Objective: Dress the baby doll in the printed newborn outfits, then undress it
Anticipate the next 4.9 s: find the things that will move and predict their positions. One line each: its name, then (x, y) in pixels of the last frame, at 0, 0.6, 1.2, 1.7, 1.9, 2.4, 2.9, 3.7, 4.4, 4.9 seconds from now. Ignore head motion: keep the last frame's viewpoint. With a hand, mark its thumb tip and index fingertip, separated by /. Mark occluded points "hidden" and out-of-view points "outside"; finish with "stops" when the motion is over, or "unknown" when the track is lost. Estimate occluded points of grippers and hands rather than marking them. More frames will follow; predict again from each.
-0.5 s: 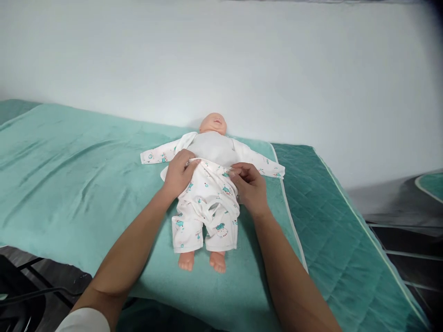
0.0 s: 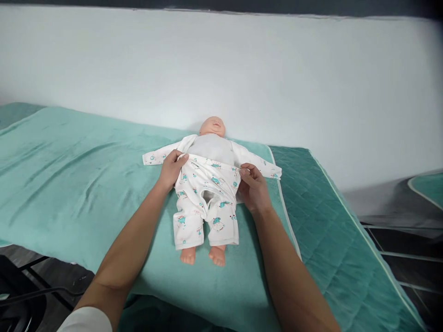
left hand: (187, 155)/(183, 161) (188, 161)/(187, 168) (187, 165)/(188, 164) (191, 166)/(193, 164) (192, 165)/(194, 164) (191, 168)/(193, 165) (193, 169)/(196, 161) (192, 174)/(187, 169) (189, 178)/(188, 175) (197, 173)/(197, 169)
right hand: (239, 170)/(242, 168) (235, 168)/(239, 168) (232, 178)/(234, 174) (228, 179)/(232, 173) (227, 178)/(230, 173) unknown

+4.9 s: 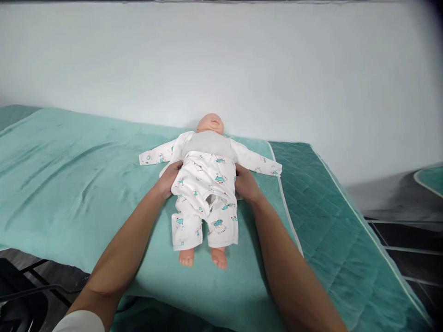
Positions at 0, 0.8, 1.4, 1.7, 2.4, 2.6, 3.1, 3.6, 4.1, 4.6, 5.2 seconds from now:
left hand: (194, 172)/(195, 168) (195, 166)/(194, 163) (193, 160)/(193, 161) (183, 157)/(182, 152) (196, 164)/(189, 163) (195, 156)/(188, 158) (194, 141)/(188, 142) (191, 143)/(185, 145) (187, 149)/(185, 151) (187, 158)/(187, 159) (195, 164)/(195, 163)

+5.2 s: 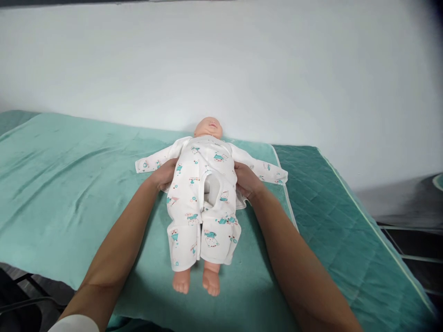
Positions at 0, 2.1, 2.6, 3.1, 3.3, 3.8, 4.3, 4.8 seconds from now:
right hand: (220, 172)/(221, 167) (222, 166)/(220, 166) (223, 166)/(221, 165) (225, 162)/(224, 165) (228, 162)/(228, 161) (230, 154)/(227, 152) (220, 148)/(221, 150) (218, 139)/(224, 145)

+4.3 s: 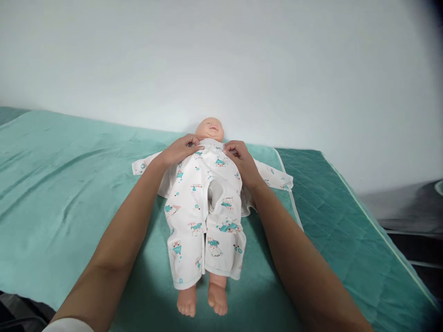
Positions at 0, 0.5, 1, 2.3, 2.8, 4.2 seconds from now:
white printed baby pants: (206, 210) (209, 209) (206, 204) (200, 214) (202, 217) (204, 226)
left hand: (204, 147)/(197, 150) (201, 140)/(196, 142) (191, 151)/(197, 148) (174, 277)/(180, 273) (172, 304)/(181, 310) (196, 317)/(202, 315)
right hand: (223, 151)/(224, 153) (221, 142)/(227, 149) (228, 153)/(220, 148) (227, 310)/(222, 306) (189, 293)/(187, 298) (236, 324)/(234, 326)

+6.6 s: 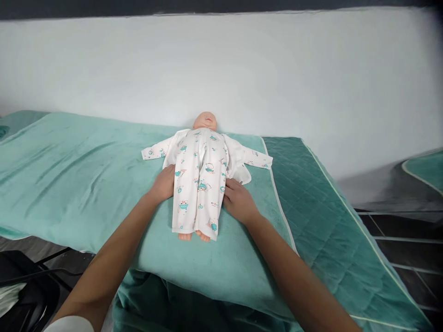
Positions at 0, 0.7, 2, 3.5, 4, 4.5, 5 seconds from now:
white printed baby pants: (200, 183) (203, 183) (200, 193) stops
white printed baby shirt: (206, 154) (206, 154) (204, 160) (204, 164) stops
left hand: (185, 180)/(186, 172) (194, 183)/(190, 182) (169, 173)/(164, 171) (200, 133)/(205, 132) (201, 130)/(202, 132) (204, 129)/(205, 131) (207, 131)/(206, 131)
right hand: (224, 192)/(213, 192) (213, 197)/(206, 190) (243, 178)/(239, 176) (207, 133)/(213, 138) (210, 130)/(209, 133) (207, 132)/(206, 132) (203, 138)/(205, 135)

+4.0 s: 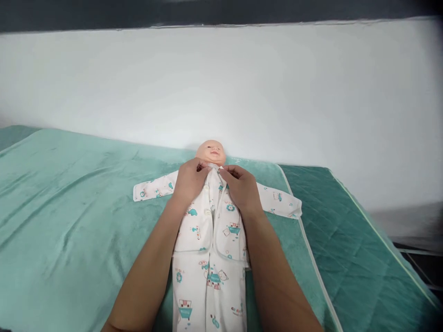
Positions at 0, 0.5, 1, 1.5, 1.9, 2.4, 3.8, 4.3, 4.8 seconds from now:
left hand: (208, 168)/(209, 171) (212, 168)/(213, 170) (216, 172)/(214, 170) (209, 177)/(217, 172) (208, 174)/(217, 171) (207, 173)/(216, 172) (206, 196)/(205, 197) (212, 194)/(211, 196) (210, 196)/(211, 196)
right hand: (220, 170)/(218, 171) (215, 173)/(214, 171) (211, 181)/(212, 175) (210, 183)/(211, 175) (219, 176)/(215, 178) (224, 177)/(214, 178) (220, 202)/(219, 200) (220, 201)/(217, 194) (215, 204)/(213, 196)

